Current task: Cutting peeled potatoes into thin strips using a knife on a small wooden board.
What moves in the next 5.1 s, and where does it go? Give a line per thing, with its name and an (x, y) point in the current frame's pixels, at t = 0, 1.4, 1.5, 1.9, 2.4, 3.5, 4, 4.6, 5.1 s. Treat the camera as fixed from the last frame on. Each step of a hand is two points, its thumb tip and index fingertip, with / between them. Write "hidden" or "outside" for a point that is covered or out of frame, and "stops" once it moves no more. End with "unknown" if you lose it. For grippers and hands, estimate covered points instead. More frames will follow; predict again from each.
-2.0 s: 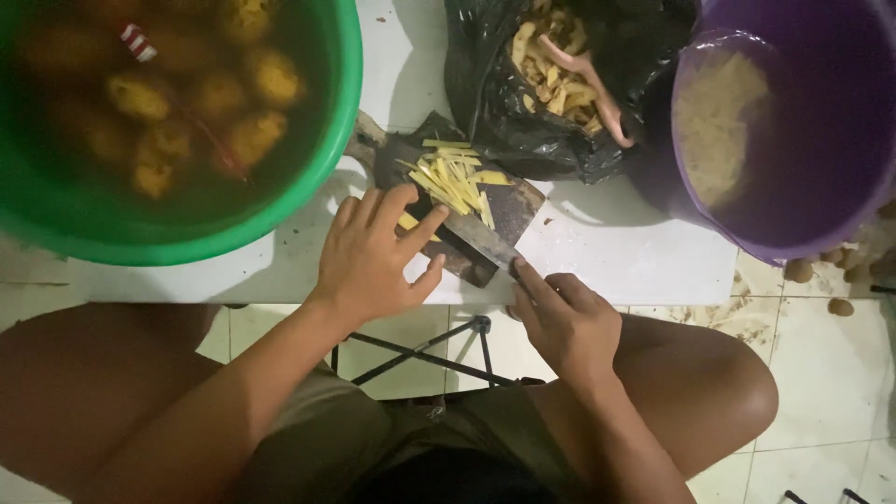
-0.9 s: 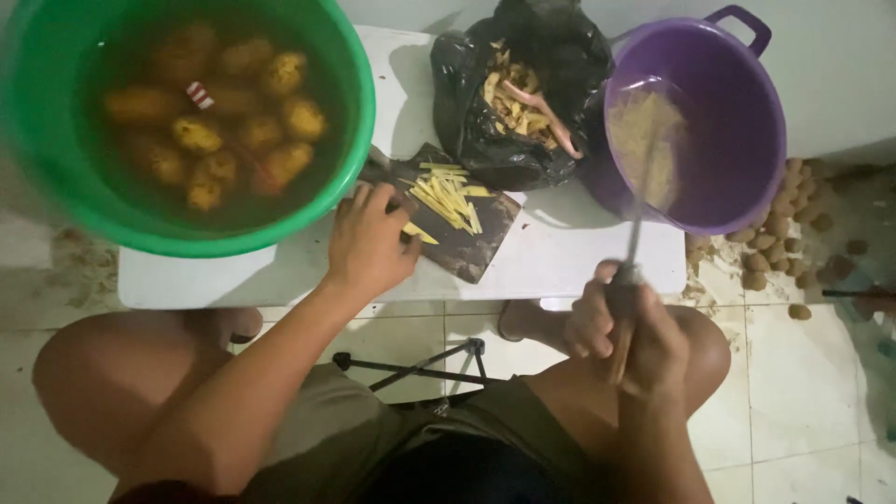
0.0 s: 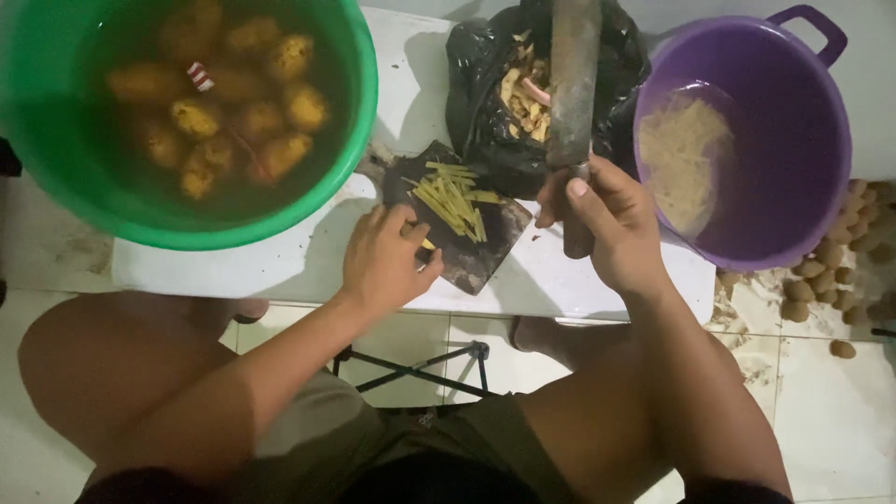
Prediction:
large kitchen knife: (573, 112) (564, 134) (558, 137) (473, 218) (450, 257) (432, 263) (431, 263) (434, 262) (450, 263)
left hand: (438, 254)/(424, 230) (407, 232)/(408, 230) (409, 233)/(410, 227) (399, 229)/(405, 225) (399, 226)/(405, 223) (399, 223)/(404, 229) (408, 229)/(403, 232) (404, 225)/(401, 228) (399, 227)/(401, 228)
right hand: (579, 184)/(556, 161) (582, 210)/(562, 190) (577, 212)/(557, 192) (511, 279)/(496, 266) (470, 305)/(473, 282) (452, 310)/(459, 284) (449, 308)/(456, 281) (459, 313)/(463, 289) (473, 312)/(478, 288)

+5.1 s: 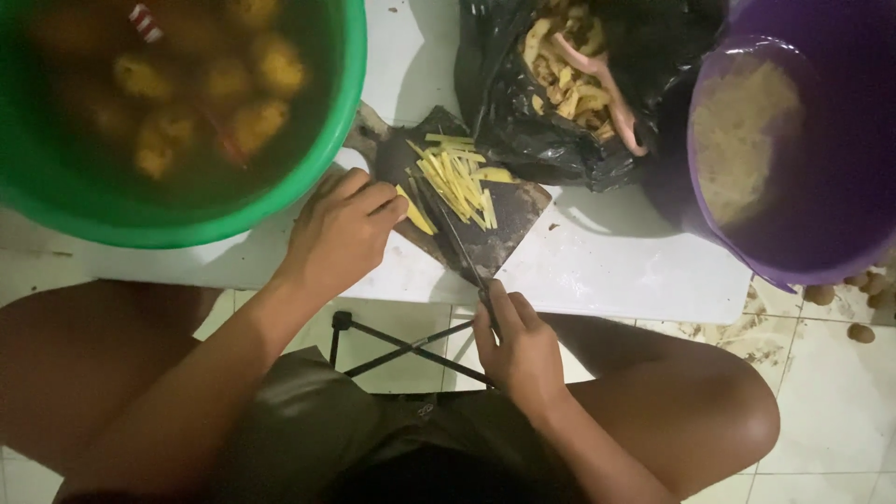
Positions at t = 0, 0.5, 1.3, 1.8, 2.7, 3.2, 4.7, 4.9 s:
large kitchen knife: (458, 249) (449, 258) (465, 270) (442, 248) stops
right hand: (481, 306)/(489, 280) (464, 311)/(471, 285) (497, 329)/(501, 300) (459, 301)/(468, 276) (456, 301)/(465, 272) (457, 300)/(463, 271) (469, 307)/(473, 279) (468, 308)/(474, 282)

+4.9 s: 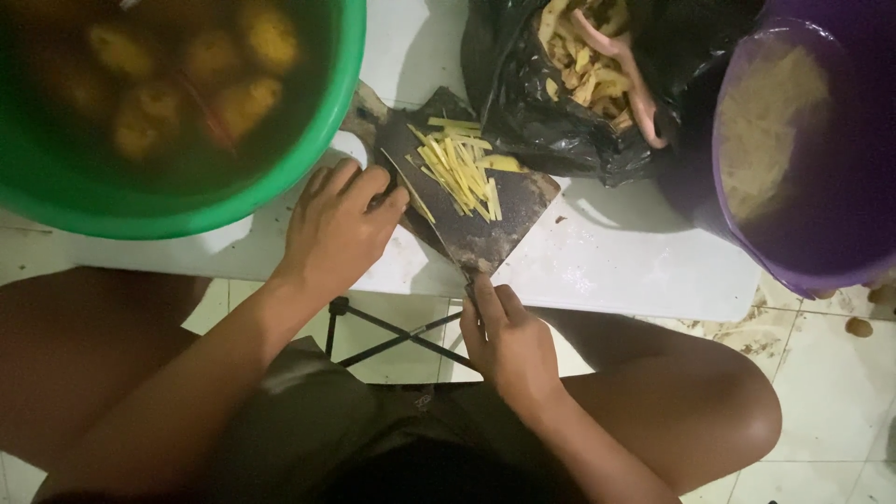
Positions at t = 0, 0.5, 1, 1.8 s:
large kitchen knife: (438, 235) (440, 235) (456, 237) (440, 232)

